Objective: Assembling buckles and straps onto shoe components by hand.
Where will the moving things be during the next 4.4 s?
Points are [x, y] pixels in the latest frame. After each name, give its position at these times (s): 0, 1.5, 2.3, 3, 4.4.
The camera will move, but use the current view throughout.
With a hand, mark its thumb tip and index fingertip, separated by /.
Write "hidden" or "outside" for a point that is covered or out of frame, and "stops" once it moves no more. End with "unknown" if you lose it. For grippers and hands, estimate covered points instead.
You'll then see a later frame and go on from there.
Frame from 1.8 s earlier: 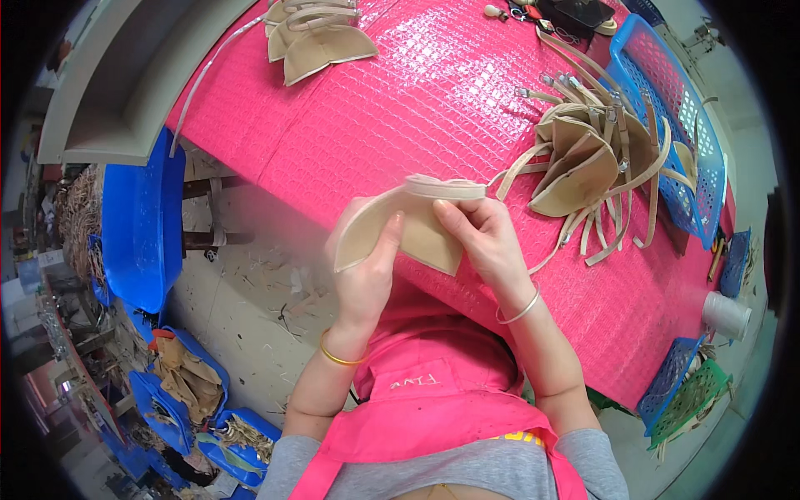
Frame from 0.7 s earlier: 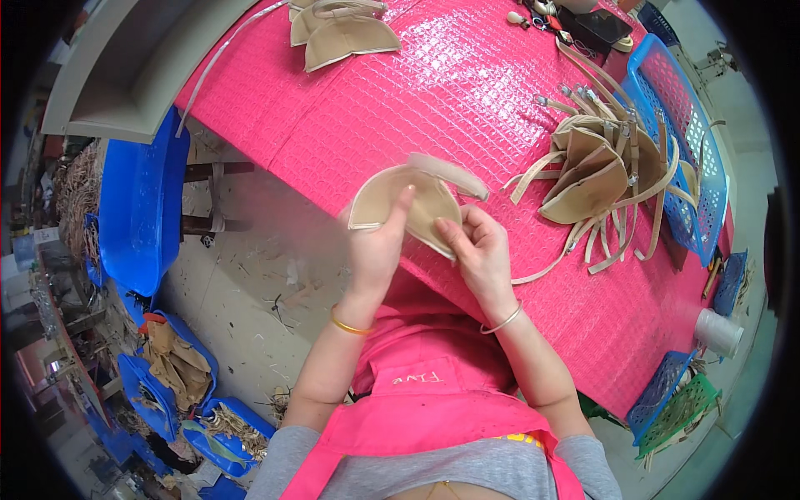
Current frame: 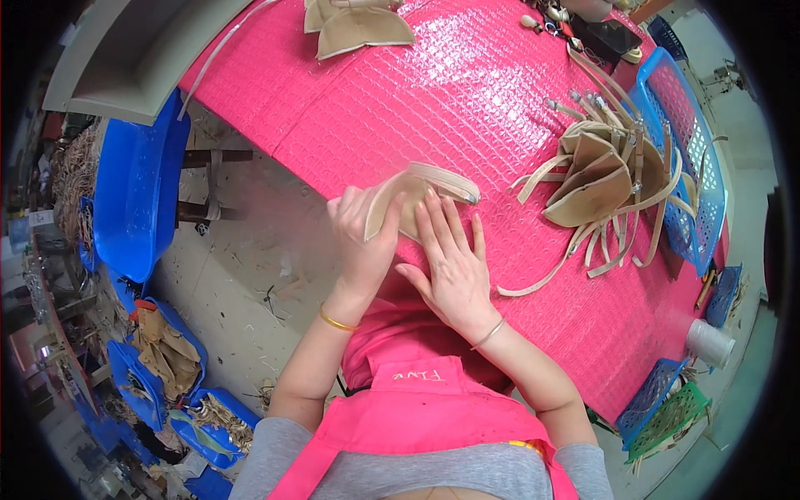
beige heel piece with buckle strap: [410, 206] [371, 50] [378, 29] stops
beige heel piece with buckle strap: [590, 199] [590, 199] [591, 229] [475, 196] [471, 188]
left hand: [396, 196]/[392, 187] [336, 61]/[324, 52] [553, 228]/[556, 224] [419, 155]/[417, 126] [451, 201]/[464, 203]
right hand: [406, 264]/[424, 204] [443, 284]/[424, 262] [571, 288]/[577, 278] [559, 320]/[576, 305] [479, 211]/[488, 178]

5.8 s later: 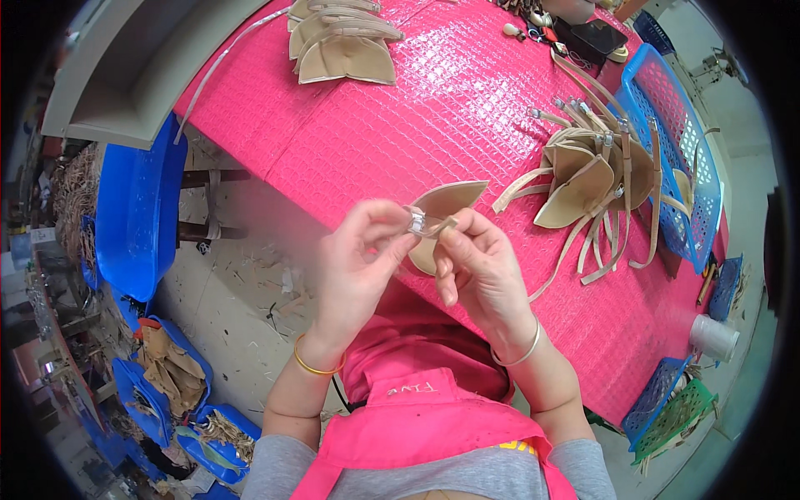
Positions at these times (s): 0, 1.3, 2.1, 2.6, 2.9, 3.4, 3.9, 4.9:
beige heel piece with buckle strap: [440, 215] [362, 106] [379, 86] stops
beige heel piece with buckle strap: [576, 196] [576, 196] [555, 192] [509, 263] [472, 261] [450, 274] [449, 273] [454, 250]
left hand: [410, 236]/[410, 212] [364, 99]/[369, 68] [609, 202]/[617, 179] [512, 203]/[519, 181] [454, 206]/[458, 192] [464, 229]/[471, 228] [465, 241]/[469, 222] [470, 284]/[475, 258]
right hand: [455, 227]/[449, 237] [426, 63]/[416, 63] [555, 244]/[569, 228] [555, 319]/[559, 300] [569, 343]/[581, 330] [475, 248]/[459, 252] [472, 249]/[459, 252] [485, 259]/[476, 234]

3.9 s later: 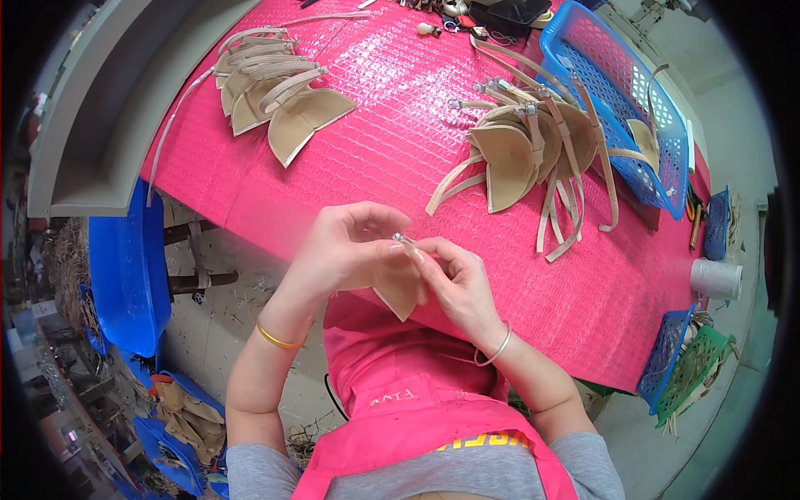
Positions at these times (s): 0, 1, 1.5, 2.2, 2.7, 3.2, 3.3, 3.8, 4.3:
beige heel piece with buckle strap: [394, 280] [387, 258] [407, 237] [396, 240] [396, 234] [404, 220] [401, 215] [404, 229] [389, 242]
left hand: [403, 247]/[406, 228] [411, 288]/[412, 261] [441, 243]/[462, 238] [430, 249]/[448, 241] [422, 261]/[439, 250] [422, 255]/[419, 211] [420, 259]/[429, 220] [440, 259]/[444, 243] [423, 262]/[428, 250]
right hand: [416, 253]/[407, 257] [426, 260]/[413, 238] [460, 283]/[451, 265] [446, 281]/[443, 269] [444, 242]/[438, 241] [447, 254]/[442, 258] [444, 254]/[441, 261] [459, 257]/[474, 269] [435, 228]/[428, 230]

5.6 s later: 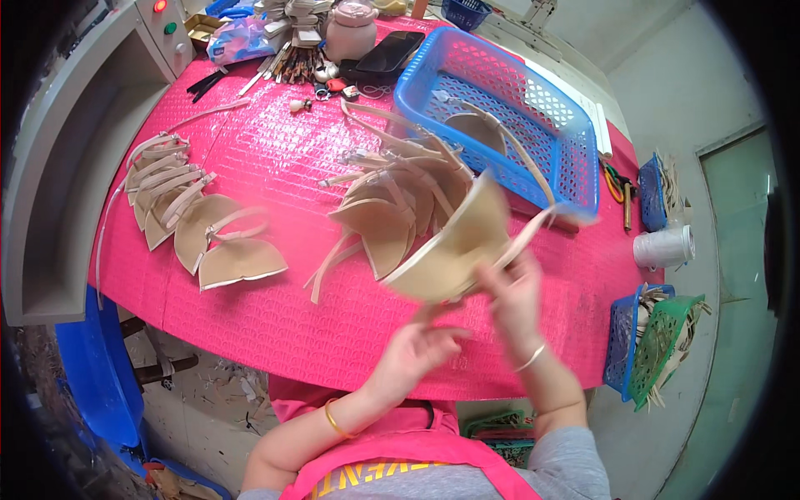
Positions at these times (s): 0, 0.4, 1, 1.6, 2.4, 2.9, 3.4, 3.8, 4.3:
beige heel piece with buckle strap: [452, 247] [331, 306] [312, 308] [281, 324] [278, 317] [283, 322] [284, 317] [276, 318] [271, 327]
left hand: [454, 336]/[461, 306] [302, 311]/[297, 302] [254, 300]/[250, 292] [243, 310]/[242, 309] [241, 344]/[248, 329] [247, 357]/[250, 339] [236, 341]/[245, 331] [252, 362]/[248, 339] [245, 357]/[250, 334]
right hand: [482, 260]/[488, 248] [374, 383]/[372, 388] [391, 380]/[393, 373] [280, 380]/[261, 373] [259, 342]/[262, 349] [261, 354]/[258, 355] [260, 351]/[263, 356] [261, 362]/[259, 351] [276, 364]/[272, 361]

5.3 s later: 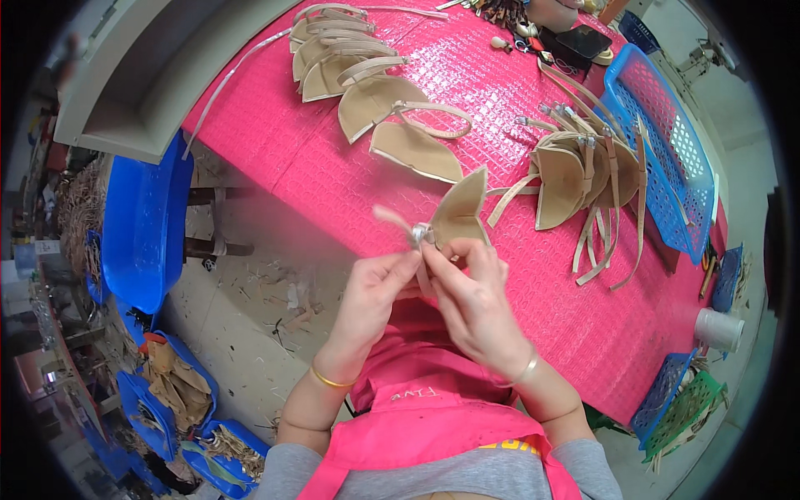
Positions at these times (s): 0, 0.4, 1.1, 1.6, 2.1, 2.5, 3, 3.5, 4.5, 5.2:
beige heel piece with buckle strap: [416, 150] [416, 150] [416, 150] [416, 150] [416, 150] [416, 150] [416, 150] [413, 137] [381, 85] [381, 85]
beige heel piece with buckle strap: [459, 216] [459, 222] [447, 219] [445, 222] [440, 219] [430, 229] [423, 243] [441, 221] [408, 119] [408, 119]
beige heel piece with buckle strap: [559, 185] [559, 185] [559, 185] [559, 185] [559, 185] [559, 185] [559, 185] [559, 185] [559, 185] [443, 254]
left hand: [420, 263]/[436, 265] [442, 266]/[459, 249] [425, 247]/[449, 244] [434, 274]/[445, 259] [422, 269]/[431, 239] [422, 264]/[425, 248] [370, 252]/[337, 231] [433, 247]/[399, 228] [472, 187]/[491, 177] [425, 210]/[431, 208]
right hand: [440, 282]/[427, 253] [459, 282]/[459, 264] [452, 304]/[451, 297] [460, 231]/[457, 226] [452, 257]/[452, 265] [436, 242]/[433, 249] [474, 194]/[464, 206] [450, 148]/[460, 152] [574, 186]/[587, 181] [538, 333]/[527, 317]

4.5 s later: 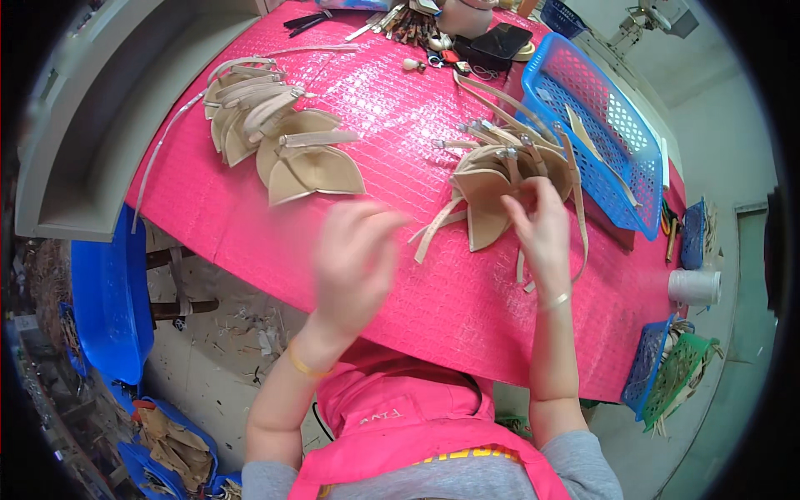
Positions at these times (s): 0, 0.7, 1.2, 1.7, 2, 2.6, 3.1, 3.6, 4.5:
beige heel piece with buckle strap: [485, 203] [379, 295] [384, 289] [381, 290] [381, 292] [374, 299] [385, 289] [403, 270] [393, 262]
left hand: [385, 233]/[402, 220] [351, 258]/[359, 254] [368, 254]/[375, 234] [366, 262]/[376, 240] [369, 267]/[376, 241] [377, 272]/[385, 246] [369, 298]/[365, 280] [445, 295]/[455, 289] [421, 284]/[443, 281]
right hand: [502, 198]/[516, 189] [489, 351]/[475, 338] [403, 282]/[392, 284] [396, 265]/[389, 270] [393, 264]/[383, 273] [379, 263]/[378, 272] [408, 279]/[394, 282] [455, 274]/[444, 262] [441, 293]/[443, 286]

